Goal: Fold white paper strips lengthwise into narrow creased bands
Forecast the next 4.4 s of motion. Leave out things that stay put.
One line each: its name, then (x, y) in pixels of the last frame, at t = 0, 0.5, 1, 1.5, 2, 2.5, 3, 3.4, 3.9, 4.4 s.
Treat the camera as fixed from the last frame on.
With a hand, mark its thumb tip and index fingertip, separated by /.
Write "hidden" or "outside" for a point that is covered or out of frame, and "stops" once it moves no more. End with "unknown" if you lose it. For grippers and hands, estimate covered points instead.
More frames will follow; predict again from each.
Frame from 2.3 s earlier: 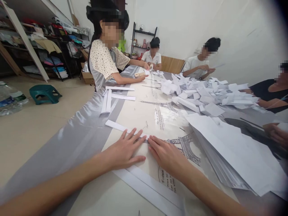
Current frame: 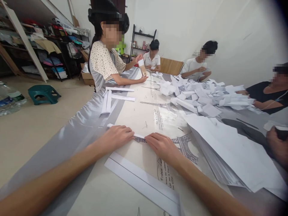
folded white paper strip: (139, 136) (141, 143) (141, 146) (140, 135) (137, 128) (137, 127) (136, 130) (137, 128) (139, 126) (138, 124)
left hand: (133, 136)/(131, 137) (137, 141)/(137, 146) (138, 142)/(136, 146) (126, 129)/(121, 135) (116, 120)/(113, 124) (114, 118)/(112, 121) (116, 122)/(112, 129) (116, 123)/(117, 123) (116, 120)/(117, 120) (116, 117)/(112, 122)
right hand: (149, 140)/(146, 143) (148, 141)/(146, 147) (146, 144)/(145, 148) (157, 134)/(159, 141) (162, 130)/(171, 136) (162, 129)/(171, 135) (161, 130)/(171, 136) (161, 129)/(167, 137) (159, 133)/(156, 130) (159, 131)/(160, 133)

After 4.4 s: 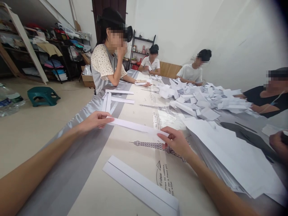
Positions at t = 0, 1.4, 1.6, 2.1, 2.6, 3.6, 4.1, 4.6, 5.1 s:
folded white paper strip: (137, 127) (138, 133) (138, 133) (140, 137) (141, 141) (154, 136) (149, 131) (141, 153) (141, 155)
folded white paper strip: (139, 184) (139, 186) (139, 185) (131, 152) (129, 155) (130, 156) (129, 156) (130, 155) (128, 157)
left hand: (115, 120)/(112, 125) (139, 162)/(126, 168) (137, 168)/(128, 158) (131, 141)/(130, 129) (130, 141)/(132, 131) (130, 138)/(133, 127) (130, 139)/(136, 131) (131, 140)/(134, 131) (132, 144)/(133, 131)
right hand: (159, 135)/(159, 137) (156, 145)/(157, 140) (156, 144)/(159, 141) (155, 151)/(162, 151) (153, 151)/(152, 154) (156, 139)/(152, 141) (150, 143)/(148, 132) (142, 157)/(136, 148) (141, 161)/(134, 151)

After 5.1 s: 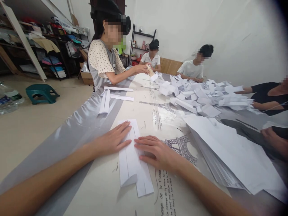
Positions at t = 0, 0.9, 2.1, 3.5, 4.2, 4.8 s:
folded white paper strip: (140, 152) (134, 147) (131, 140) stops
folded white paper strip: (127, 154) (120, 148) (117, 145) stops
left hand: (130, 141)/(132, 128) (126, 137)/(129, 124) (125, 134)/(127, 123) stops
right hand: (140, 158)/(133, 148) (139, 179)/(133, 166) (137, 168)/(129, 167) (133, 175)/(129, 176) (132, 165)/(131, 168) (134, 167)/(132, 171)

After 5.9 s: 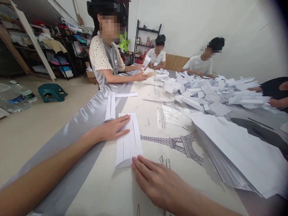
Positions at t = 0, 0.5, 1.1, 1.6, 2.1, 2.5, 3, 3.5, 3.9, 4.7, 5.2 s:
folded white paper strip: (135, 136) (134, 136) (134, 136) (135, 137) (135, 136) (143, 123) (141, 127) (143, 128) (146, 129) (155, 137) (157, 119)
left hand: (129, 131)/(132, 119) (129, 131)/(131, 120) (129, 131)/(132, 121) (129, 131)/(132, 121) (129, 131)/(132, 119) (136, 137)/(141, 128) (137, 143)/(135, 148) (136, 142)/(134, 147) (138, 145)/(134, 146) (139, 145)/(133, 148) (139, 142)/(141, 138)
right hand: (141, 178)/(132, 166) (139, 164)/(138, 167) (138, 161)/(137, 159) (141, 164)/(135, 168) (143, 167)/(133, 165) (156, 144)/(146, 136) (151, 145)/(150, 148) (149, 147)/(147, 147) (151, 146)/(147, 148) (150, 148)/(146, 151) (150, 152)/(146, 145)

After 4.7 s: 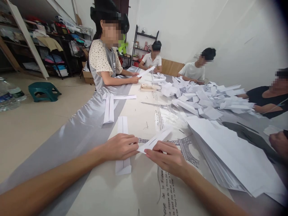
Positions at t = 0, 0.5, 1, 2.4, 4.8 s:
folded white paper strip: (155, 140) (158, 122) (145, 127) (141, 120) (116, 114)
left hand: (138, 148)/(132, 151) (139, 145)/(141, 141) (134, 135)/(140, 120) (129, 129)/(134, 114) (126, 128)/(130, 120)
right hand: (150, 151)/(147, 154) (151, 155)/(147, 148) (162, 144)/(156, 146) (168, 129)/(165, 129) (199, 134)/(198, 138)

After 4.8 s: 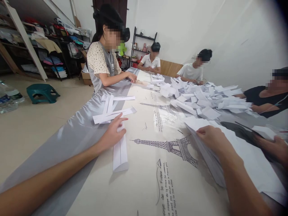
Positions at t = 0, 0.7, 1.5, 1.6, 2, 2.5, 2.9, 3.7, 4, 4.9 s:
wide white paper sheet: (212, 137) (203, 123) (158, 169) (159, 170) (154, 165) (148, 160) (149, 162) (150, 163) (150, 162) (141, 163)
left hand: (125, 129)/(128, 121) (130, 137)/(136, 132) (132, 136)/(140, 128) (135, 142)/(144, 139) (135, 134)/(135, 117) (131, 125)/(132, 117) (131, 125)/(132, 118) (133, 127)/(134, 122) (133, 131)/(131, 135) (135, 134)/(128, 139)
right hand: (198, 134)/(197, 138) (204, 121)/(202, 123) (156, 139)/(156, 142) (155, 139)/(155, 142) (152, 138)/(150, 130) (145, 147)/(143, 135) (143, 153)/(139, 148) (145, 149)/(142, 159) (145, 149)/(142, 162) (140, 152)/(143, 171)

